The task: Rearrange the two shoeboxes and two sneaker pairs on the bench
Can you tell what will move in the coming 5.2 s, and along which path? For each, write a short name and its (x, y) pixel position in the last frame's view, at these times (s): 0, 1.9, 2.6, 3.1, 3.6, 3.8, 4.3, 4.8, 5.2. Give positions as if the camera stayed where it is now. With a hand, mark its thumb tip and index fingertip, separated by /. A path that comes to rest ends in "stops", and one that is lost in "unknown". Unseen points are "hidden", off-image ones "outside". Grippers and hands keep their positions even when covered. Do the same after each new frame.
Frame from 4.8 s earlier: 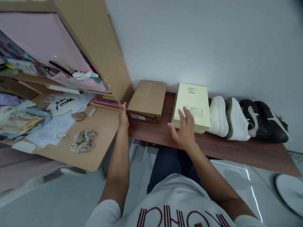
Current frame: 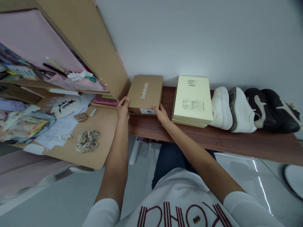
pale yellow shoebox: (193, 101) (191, 94) (184, 89) (185, 92) (193, 94) (188, 93) (181, 99) (178, 98) (176, 97)
right hand: (153, 106)/(160, 103) (200, 104)/(208, 96) (195, 100)/(191, 92) (193, 103)/(196, 93) (212, 109)/(209, 98) (206, 111)/(204, 101) (197, 112)/(190, 110) (192, 112)/(187, 109) (190, 110)/(185, 108)

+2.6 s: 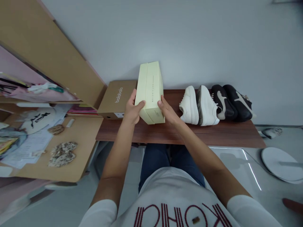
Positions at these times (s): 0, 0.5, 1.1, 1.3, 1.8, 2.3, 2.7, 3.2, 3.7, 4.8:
pale yellow shoebox: (151, 92) (153, 95) (163, 96) (159, 95) (153, 102) (151, 101) stops
white sneaker: (190, 106) (190, 106) (190, 106) (190, 106) (190, 106) (190, 106) (190, 106) (190, 106) (189, 105) (181, 97)
white sneaker: (207, 107) (207, 107) (207, 107) (207, 107) (207, 107) (207, 107) (207, 107) (207, 107) (206, 107) (198, 98)
left hand: (145, 100)/(135, 90) (146, 103)/(144, 96) (147, 112)/(147, 109) (142, 111)/(140, 106) (140, 112)/(136, 108) (135, 112)/(134, 110) (131, 111)/(134, 110) (154, 123)/(144, 117) (191, 121)/(181, 113) (187, 112)/(188, 109)
right hand: (157, 102)/(159, 94) (161, 105)/(165, 95) (179, 108)/(178, 98) (176, 110)/(175, 101) (167, 112)/(164, 111) (164, 113)/(162, 110) (162, 111)/(160, 109) (201, 112)/(196, 108) (211, 122)/(211, 118) (196, 113)/(197, 109)

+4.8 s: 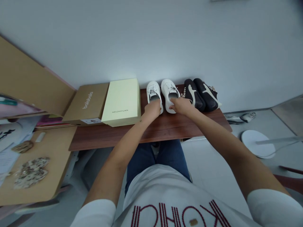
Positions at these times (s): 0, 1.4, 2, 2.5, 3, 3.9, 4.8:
black sneaker with cream stripe: (193, 95) (190, 95) (191, 94) (187, 92) (185, 93) (187, 92) (186, 95)
black sneaker with cream stripe: (207, 95) (202, 91) (207, 94) (206, 88) (202, 91) (201, 90) (202, 93)
left hand: (161, 109)/(161, 106) (183, 102)/(183, 93) (198, 108)/(195, 107) (197, 107)/(195, 103) (194, 107)/(193, 103) (196, 106)/(195, 102) (149, 152)/(152, 149)
right hand: (170, 109)/(171, 105) (196, 94)/(196, 91) (211, 104)/(213, 104) (202, 102)/(206, 97) (200, 103)/(203, 100) (200, 101)/(202, 97) (180, 144)/(178, 140)

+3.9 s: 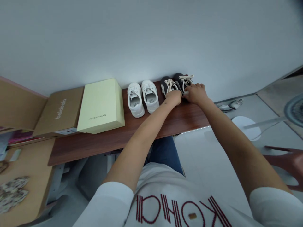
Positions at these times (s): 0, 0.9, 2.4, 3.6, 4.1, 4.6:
black sneaker with cream stripe: (169, 88) (167, 92) (167, 92) (168, 88) (174, 90) (165, 94)
black sneaker with cream stripe: (184, 84) (183, 88) (183, 88) (187, 84) (182, 87) (176, 91)
left hand: (180, 101)/(179, 97) (135, 156)/(139, 152) (117, 123)/(114, 115) (182, 97)/(181, 93) (177, 104)/(171, 99) (98, 132)/(84, 128)
right hand: (183, 96)/(185, 92) (165, 144)/(163, 140) (147, 111)/(149, 105) (189, 93)/(195, 92) unknown

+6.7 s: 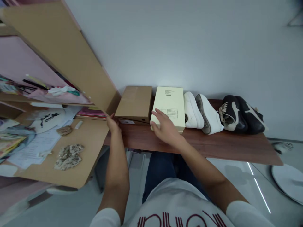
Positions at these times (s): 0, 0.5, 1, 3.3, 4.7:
brown balabala shoebox: (135, 104) (136, 102) (137, 108) (131, 107) (124, 101)
left hand: (105, 114)/(114, 112) (116, 109)/(118, 109) (114, 118)/(116, 116) (109, 110)/(118, 109) (115, 105)/(110, 99)
right hand: (151, 123)/(150, 113) (158, 127)/(161, 112) (166, 127)/(170, 114) (139, 113)/(146, 106) (127, 108)/(138, 105)

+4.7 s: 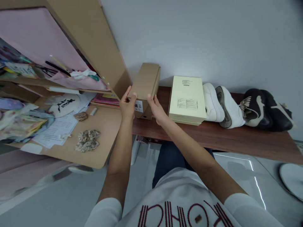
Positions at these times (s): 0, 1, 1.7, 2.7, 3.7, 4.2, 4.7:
brown balabala shoebox: (144, 89) (151, 89) (145, 89) (149, 91) stops
pale yellow shoebox: (187, 100) (187, 100) (187, 100) (187, 100) (188, 98) (183, 91) (188, 92)
right hand: (148, 97)/(155, 94) (158, 97)/(164, 92) (155, 101)/(160, 104) (204, 90)/(200, 85) (202, 107)/(202, 102) (193, 107)/(190, 104) (200, 96)/(197, 91)

